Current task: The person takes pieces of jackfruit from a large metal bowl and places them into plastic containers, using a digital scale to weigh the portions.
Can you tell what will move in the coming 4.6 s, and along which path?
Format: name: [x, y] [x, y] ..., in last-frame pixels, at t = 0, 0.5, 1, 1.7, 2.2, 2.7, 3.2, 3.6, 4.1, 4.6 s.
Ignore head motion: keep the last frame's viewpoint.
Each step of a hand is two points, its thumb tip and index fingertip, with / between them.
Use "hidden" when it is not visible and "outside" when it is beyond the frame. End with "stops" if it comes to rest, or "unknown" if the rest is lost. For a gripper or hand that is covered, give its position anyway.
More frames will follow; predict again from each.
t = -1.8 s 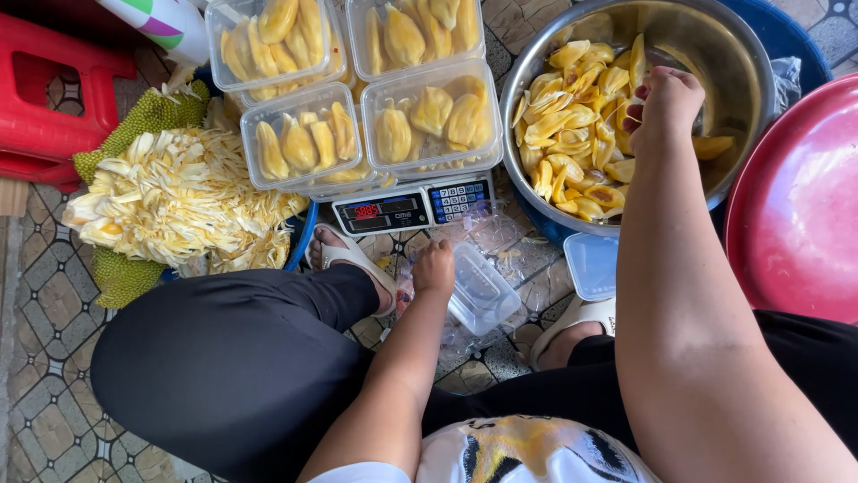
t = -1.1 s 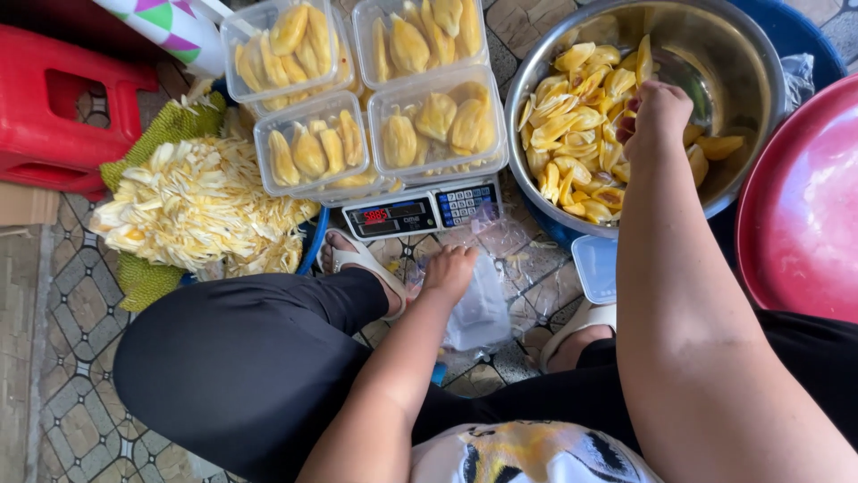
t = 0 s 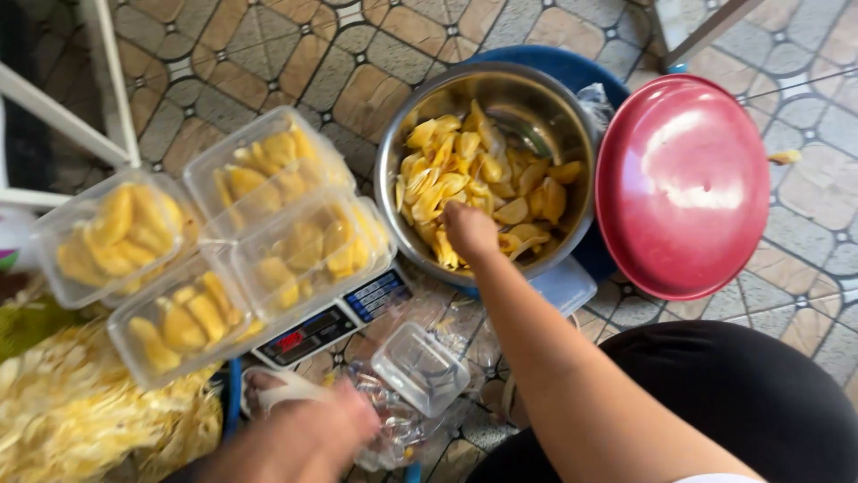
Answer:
pair of yellow jackfruit pieces: hidden hidden hidden hidden [449, 113] [243, 270] [264, 264] stops
left hand: [348, 447]/[352, 393] [374, 451]/[372, 388] [386, 463]/[383, 398] [394, 445]/[388, 386] [322, 368]/[290, 343] [299, 342]/[291, 327] [292, 354]/[281, 329] [390, 463]/[365, 389] [411, 452]/[395, 384] [389, 420]/[382, 397]
right hand: [458, 215]/[455, 218] [534, 187]/[565, 157] [517, 188]/[539, 193] [488, 185]/[504, 181] [434, 124]/[450, 111] [240, 275]/[257, 253] [257, 258]/[294, 228] [451, 123]/[452, 124] [417, 231]/[404, 224] [431, 211]/[435, 213]

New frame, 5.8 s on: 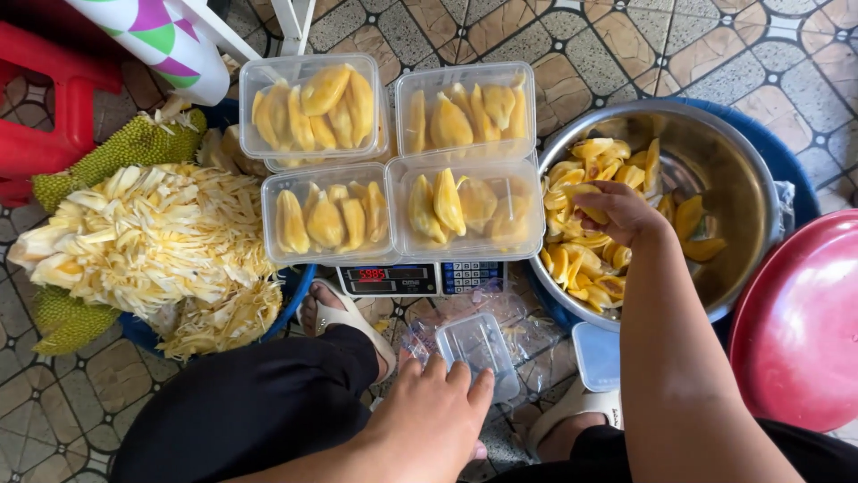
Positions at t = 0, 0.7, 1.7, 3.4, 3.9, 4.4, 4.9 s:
yellow jackfruit piece: [586, 200] [568, 145] [491, 174] [476, 196] stops
yellow jackfruit piece: hidden hidden hidden hidden [593, 97] [498, 183] [498, 183]
left hand: [485, 453]/[486, 368] [483, 451]/[483, 370] [513, 456]/[507, 406] unknown
right hand: [577, 199]/[578, 192] [580, 128]/[561, 104] [500, 177]/[520, 150] [626, 186]/[638, 194] [595, 118]/[586, 94] [573, 134]/[572, 119] [631, 270]/[643, 233]

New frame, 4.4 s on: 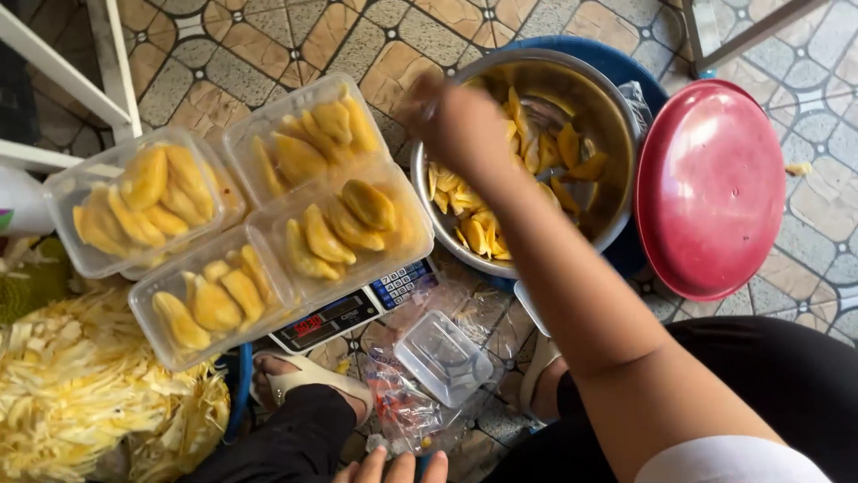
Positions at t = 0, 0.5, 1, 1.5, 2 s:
yellow jackfruit piece: hidden hidden [565, 166] [369, 191] [385, 186]
left hand: outside/[442, 453] [477, 465]/[466, 432] [459, 458]/[454, 442] [483, 459]/[474, 443] [493, 455]/[492, 429]
right hand: [424, 124]/[419, 108] [549, 214]/[546, 176] [556, 157]/[561, 151] [376, 212]/[352, 167] [387, 199]/[382, 169]

